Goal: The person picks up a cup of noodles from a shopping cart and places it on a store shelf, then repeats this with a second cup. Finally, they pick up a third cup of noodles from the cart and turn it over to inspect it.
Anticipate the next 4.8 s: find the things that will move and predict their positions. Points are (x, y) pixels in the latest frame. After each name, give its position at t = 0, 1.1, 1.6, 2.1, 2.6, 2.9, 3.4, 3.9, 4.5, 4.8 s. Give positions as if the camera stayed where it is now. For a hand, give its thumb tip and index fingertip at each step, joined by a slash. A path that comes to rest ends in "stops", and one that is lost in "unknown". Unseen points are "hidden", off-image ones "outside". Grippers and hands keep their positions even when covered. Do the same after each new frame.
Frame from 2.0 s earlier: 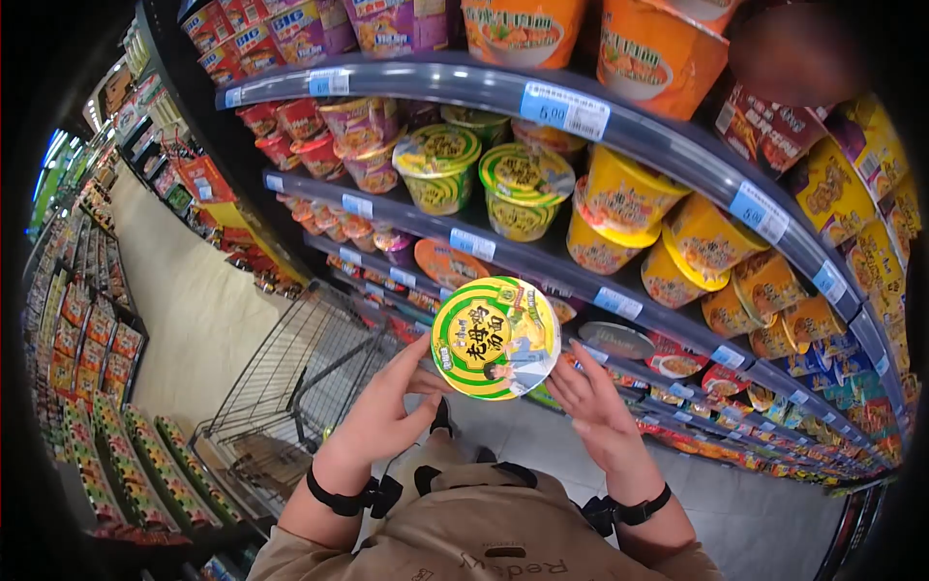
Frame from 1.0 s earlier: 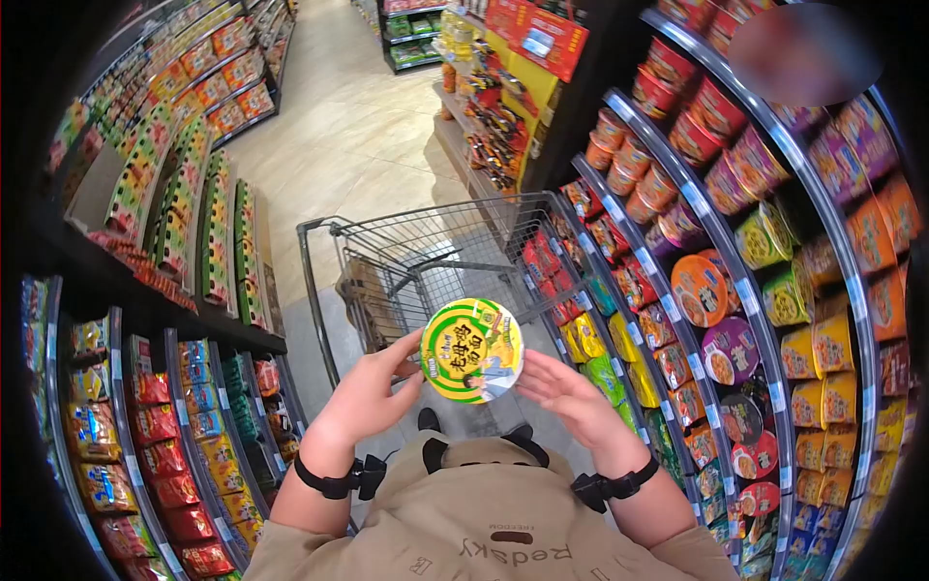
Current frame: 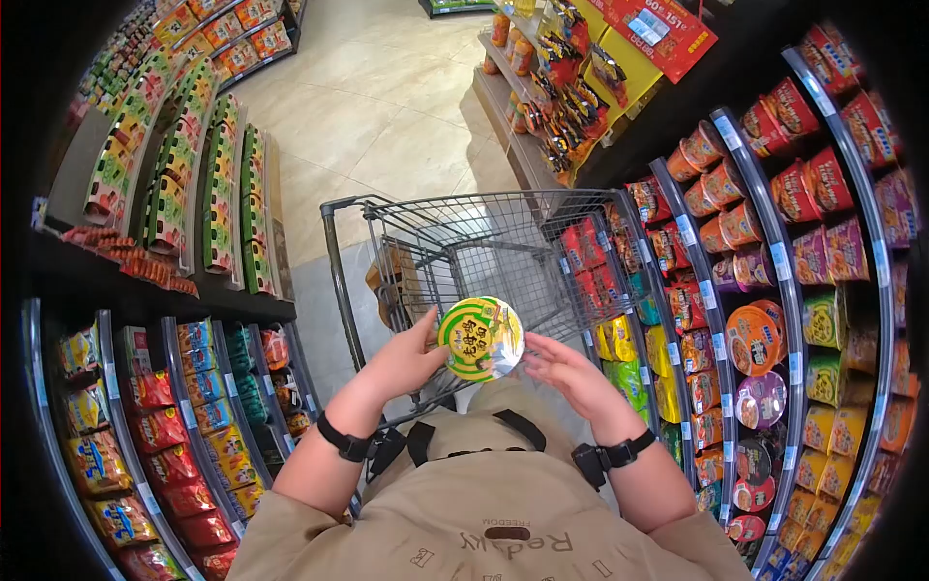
left hand: (443, 350)/(430, 310) (476, 340)/(469, 339) (480, 334)/(470, 320) (441, 319)/(445, 304) (426, 362)/(433, 351) (458, 391)/(461, 374) (624, 444)/(635, 432) (690, 487)/(699, 480) (811, 454)/(822, 438) (842, 427)/(858, 401)
right hand: (540, 369)/(526, 335) (511, 321)/(505, 323) (517, 320)/(509, 318) (580, 330)/(570, 324) (612, 465)/(607, 453) (620, 483)/(618, 468) (654, 543)/(657, 532) (677, 564)/(684, 554) (778, 523)/(796, 502) (820, 496)/(838, 476)

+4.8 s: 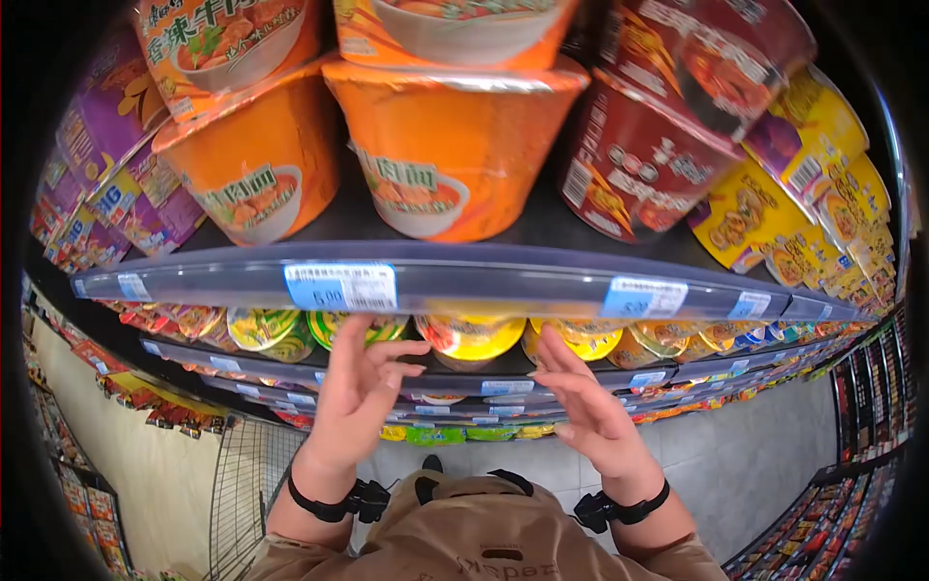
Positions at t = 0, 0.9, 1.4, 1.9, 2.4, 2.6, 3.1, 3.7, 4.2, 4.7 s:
yellow tomato noodle cup: (470, 334) (515, 388) (578, 556) outside outside outside outside (268, 580) (286, 574) (291, 570)
left hand: (395, 377)/(370, 300) (451, 484)/(427, 397) outside outside outside outside outside outside outside/(295, 580) (297, 580)/(294, 575)
right hand: (555, 434)/(536, 379) (583, 488)/(559, 469) (634, 571)/(624, 528) outside/(546, 558) outside outside outside (261, 568)/(262, 564) (267, 565)/(276, 560) (276, 560)/(283, 560)

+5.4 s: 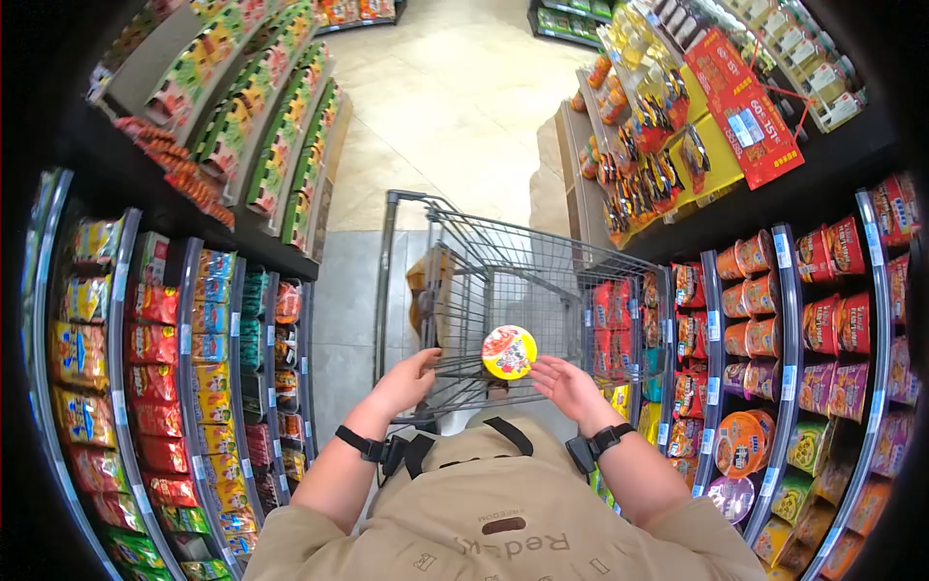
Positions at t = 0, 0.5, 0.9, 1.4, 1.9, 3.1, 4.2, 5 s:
yellow tomato noodle cup: (776, 539) (776, 539) (776, 539) (776, 539) (776, 539) (766, 547) (742, 576) (708, 575)
left hand: (430, 375)/(436, 352) (365, 403)/(373, 385) (384, 412)/(395, 398) (508, 436)/(519, 425) (651, 504)/(660, 497) (766, 542)/(784, 529) outside/(743, 566) outside/(711, 557)
right hand: (553, 363)/(539, 357) (557, 457)/(550, 444) (571, 500)/(567, 488) (599, 546)/(596, 534) outside/(621, 576) (745, 574)/(760, 563) outside outside

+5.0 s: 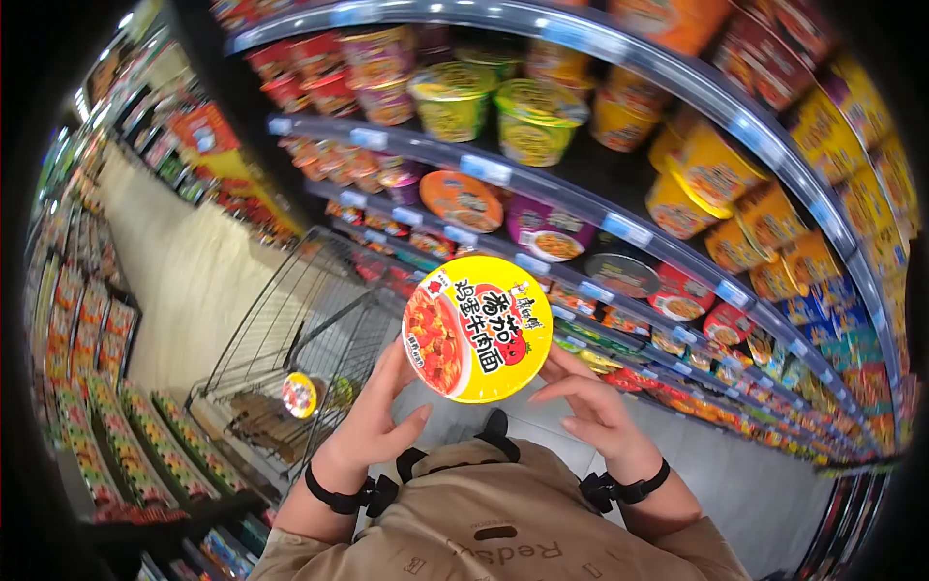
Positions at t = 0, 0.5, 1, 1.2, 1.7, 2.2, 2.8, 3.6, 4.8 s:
yellow tomato noodle cup: (478, 330) (233, 396) (222, 400) (239, 376) (307, 330) (350, 352) stops
left hand: (421, 411)/(407, 329) (241, 459)/(208, 409) (221, 444)/(200, 407) (232, 413)/(214, 380) (301, 341)/(296, 339) (354, 363)/(357, 368) (324, 350)/(329, 346) (259, 434)/(263, 424) (565, 350)/(581, 319)
right hand: (562, 423)/(535, 400) (267, 425)/(257, 379) (235, 399)/(239, 365) (253, 376)/(259, 349) (311, 316)/(317, 316) (342, 339)/(347, 336) (341, 334)/(350, 331) (385, 356)/(378, 356) (565, 307)/(517, 322)

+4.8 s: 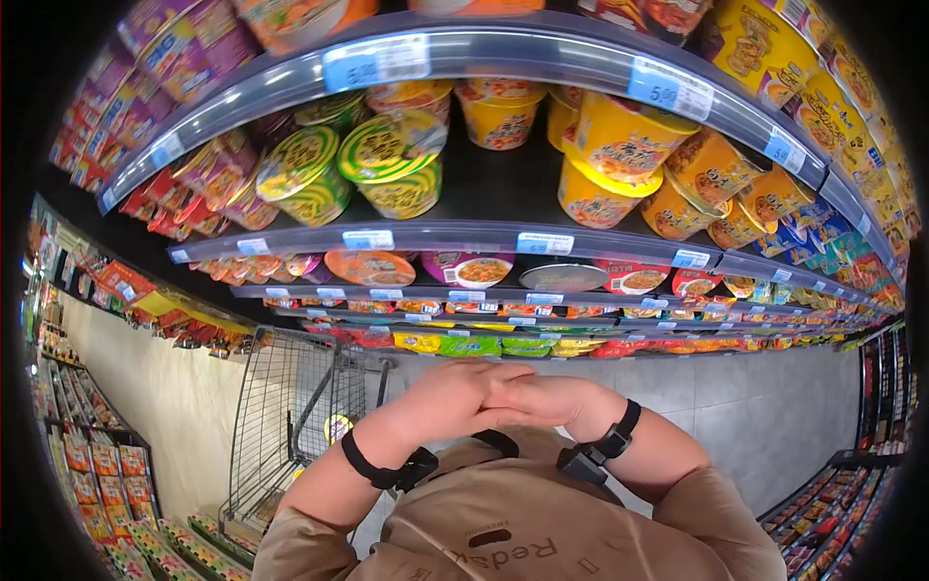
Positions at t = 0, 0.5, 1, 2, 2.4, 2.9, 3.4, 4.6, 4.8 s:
green and yellow noodle cup: (395, 164) (395, 164) (395, 164) (389, 181) (385, 189) (439, 319) (422, 360) (248, 534) (246, 533)
left hand: (508, 415)/(517, 374) (536, 369)/(551, 329) (483, 338)/(481, 323) (379, 226)/(357, 161) (378, 230)/(358, 178) (382, 319)/(403, 285) (430, 387)/(378, 336) (261, 560)/(228, 537) (253, 556)/(226, 536)
right hand: (488, 380)/(450, 402) (531, 334)/(475, 361) (463, 302)/(421, 331) (460, 146)/(440, 141) (465, 243)/(450, 174) (542, 348)/(504, 260) (519, 399)/(480, 326) (249, 540)/(240, 508) (247, 539)/(236, 505)

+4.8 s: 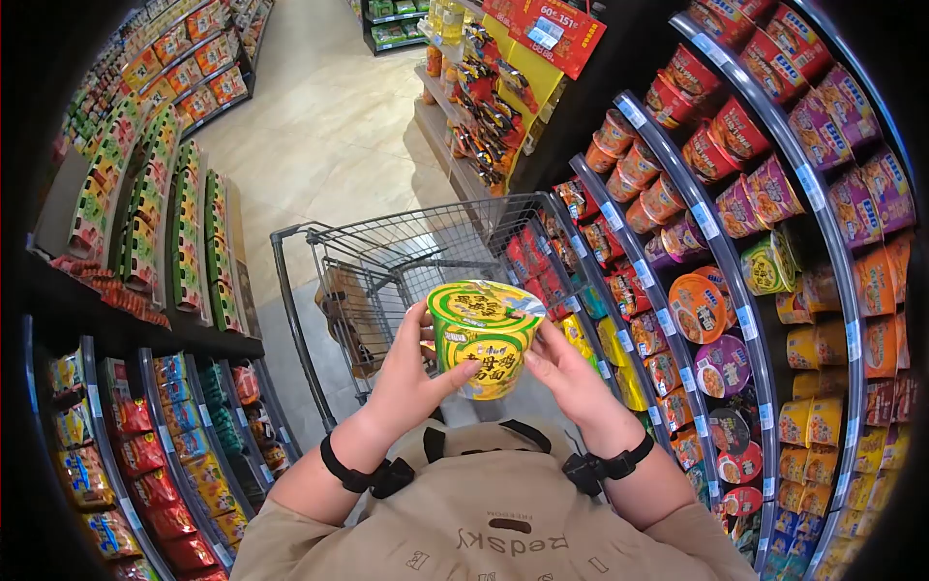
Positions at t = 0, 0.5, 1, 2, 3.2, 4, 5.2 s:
green and yellow noodle cup: (483, 337) (498, 282) (485, 252) (480, 313) (482, 310) (482, 310) hidden
left hand: (477, 371)/(431, 301) (495, 303)/(462, 259) (451, 241)/(458, 252) (478, 323)/(460, 328) (398, 322)/(389, 305) (613, 337)/(616, 323) (748, 261)/(751, 252)
right hand: (520, 358)/(519, 309) (526, 289)/(522, 265) (511, 254)/(505, 231) (497, 294)/(489, 297) (612, 416)/(605, 408) (710, 452)/(709, 433) (771, 328)/(775, 308)

